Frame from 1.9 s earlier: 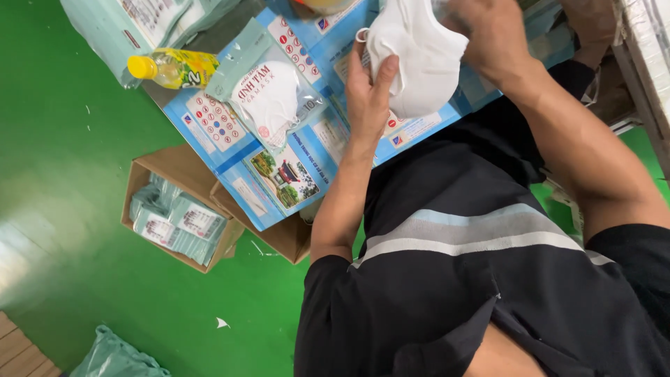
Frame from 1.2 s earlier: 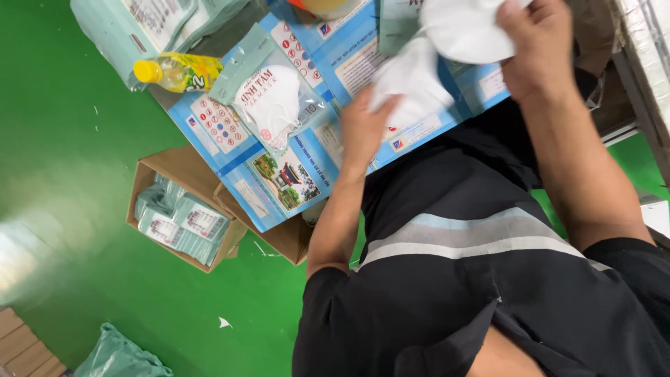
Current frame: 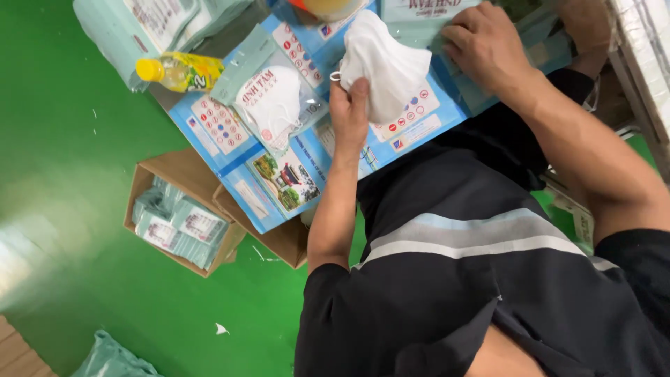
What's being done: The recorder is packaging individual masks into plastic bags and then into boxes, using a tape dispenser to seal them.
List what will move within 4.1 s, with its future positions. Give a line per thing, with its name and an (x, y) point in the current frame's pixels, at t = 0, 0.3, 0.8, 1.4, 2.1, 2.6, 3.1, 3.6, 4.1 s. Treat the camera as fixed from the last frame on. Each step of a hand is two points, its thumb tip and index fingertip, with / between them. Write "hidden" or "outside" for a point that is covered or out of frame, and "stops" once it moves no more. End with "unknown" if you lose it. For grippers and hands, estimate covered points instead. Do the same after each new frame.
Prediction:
stack of white face masks: (383, 65) (414, 60) (427, 65) (446, 64) (461, 51) (472, 54) (462, 79) (450, 109) (439, 137)
green and clear printed mask bag: (427, 16) (430, 1) (442, 8) outside (526, 0) (574, 36) hidden hidden (300, 263)
left hand: (363, 81)/(358, 64) (388, 73)/(386, 47) (411, 69)/(400, 70) (413, 82)/(412, 60) (425, 76)/(425, 69) (415, 69)/(413, 52) (450, 124)/(445, 108) (445, 125)/(443, 120) (401, 131)/(394, 127)
right hand: (451, 47)/(449, 34) (446, 44)/(448, 36) (453, 30)/(458, 24) (455, 52)/(454, 31) (469, 53)/(457, 36) (425, 122)/(425, 97) (467, 115)/(469, 99) (474, 120)/(474, 111) (462, 91)/(468, 94)

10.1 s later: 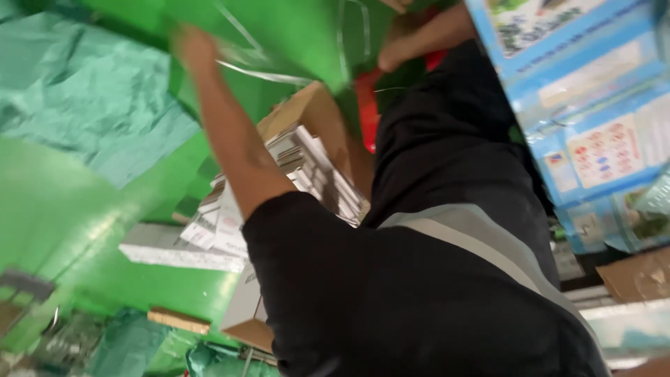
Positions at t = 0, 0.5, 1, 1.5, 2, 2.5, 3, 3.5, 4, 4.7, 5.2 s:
stack of white face masks: hidden hidden hidden (668, 210) (607, 198) (629, 197) (614, 182) (630, 192) (600, 191) (657, 205) (616, 215)
left hand: (234, 30)/(220, 24) outside (562, 276)/(612, 256) (605, 170)/outside (567, 177)/(640, 167) (584, 177)/outside (578, 173)/(643, 153) (614, 185)/outside (559, 181)/(626, 149) outside (645, 209)/(628, 184)

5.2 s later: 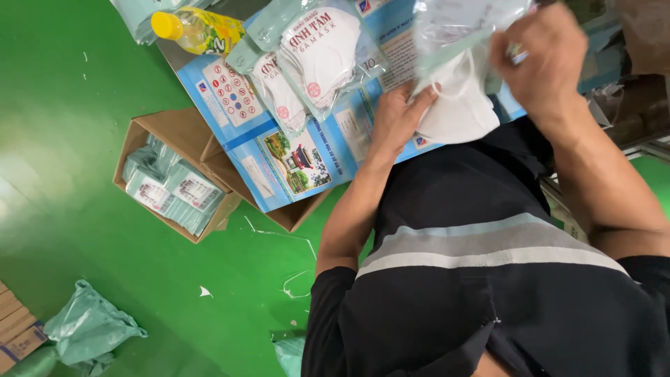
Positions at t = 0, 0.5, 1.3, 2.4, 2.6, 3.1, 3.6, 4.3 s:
stack of white face masks: (457, 96) (458, 98) (451, 72) hidden hidden hidden (445, 134) (333, 71)
green and clear printed mask bag: (466, 23) (468, 47) (451, 70) (463, 138) (465, 127) (455, 126) (449, 124) (331, 65)
left hand: (437, 90)/(434, 82) (433, 97)/(419, 80) (399, 86)/(396, 76) (439, 139)/(443, 127) (438, 133)/(441, 121) (429, 135)/(430, 121) (411, 133)/(408, 117) (369, 107)/(319, 74)
right hand: (497, 50)/(504, 49) (476, 82)/(478, 32) (427, 168)/(419, 146) (482, 121)/(478, 116) (485, 114)/(485, 113) (457, 120)/(462, 112) (465, 105)/(470, 103) (345, 68)/outside

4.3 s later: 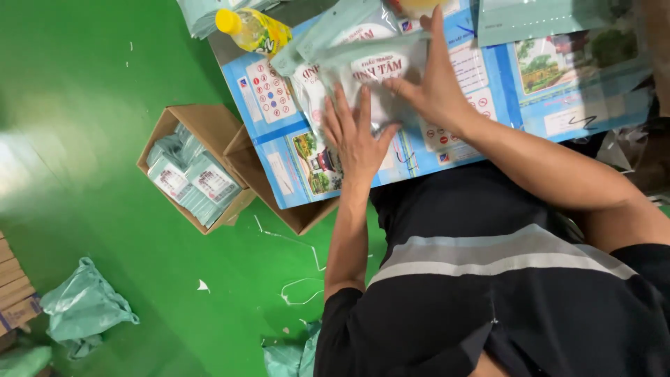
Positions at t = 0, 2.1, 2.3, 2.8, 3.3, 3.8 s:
stack of white face masks: (375, 86) (336, 53) stops
green and clear printed mask bag: (375, 80) (332, 53) stops
stack of white face masks: hidden outside (490, 51) (453, 76) (452, 105) (440, 105)
left hand: (403, 123)/(362, 87) (477, 87)/(479, 60) (444, 61)/(459, 23) (437, 93)/(432, 67) (436, 131)/(420, 82) (436, 123)/(420, 84)
right hand: (385, 84)/(439, 9) (577, 60)/(533, 23) (535, 81)/(490, 72) (494, 85)/(439, 77) (456, 106)/(475, 42) (438, 134)/(472, 40)

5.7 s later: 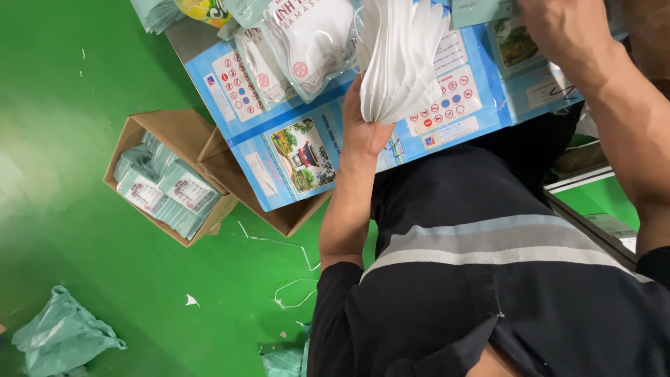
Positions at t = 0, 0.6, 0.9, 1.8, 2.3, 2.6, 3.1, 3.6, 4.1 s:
stack of white face masks: (398, 58) (432, 67) (462, 75) (462, 71) (488, 58) (472, 93) (472, 108) (472, 123) (459, 115)
green and clear printed mask bag: hidden (495, 7) (457, 15) (525, 0) (507, 47) (486, 92) (495, 120) (487, 121) (477, 110)
left hand: (359, 87)/(381, 58) (395, 83)/(397, 53) (435, 80)/(441, 76) (441, 98)/(437, 91) (418, 79)/(432, 68) (444, 103)/(443, 97) (454, 121)/(452, 110) (438, 119)/(435, 109) (425, 117)/(422, 100)

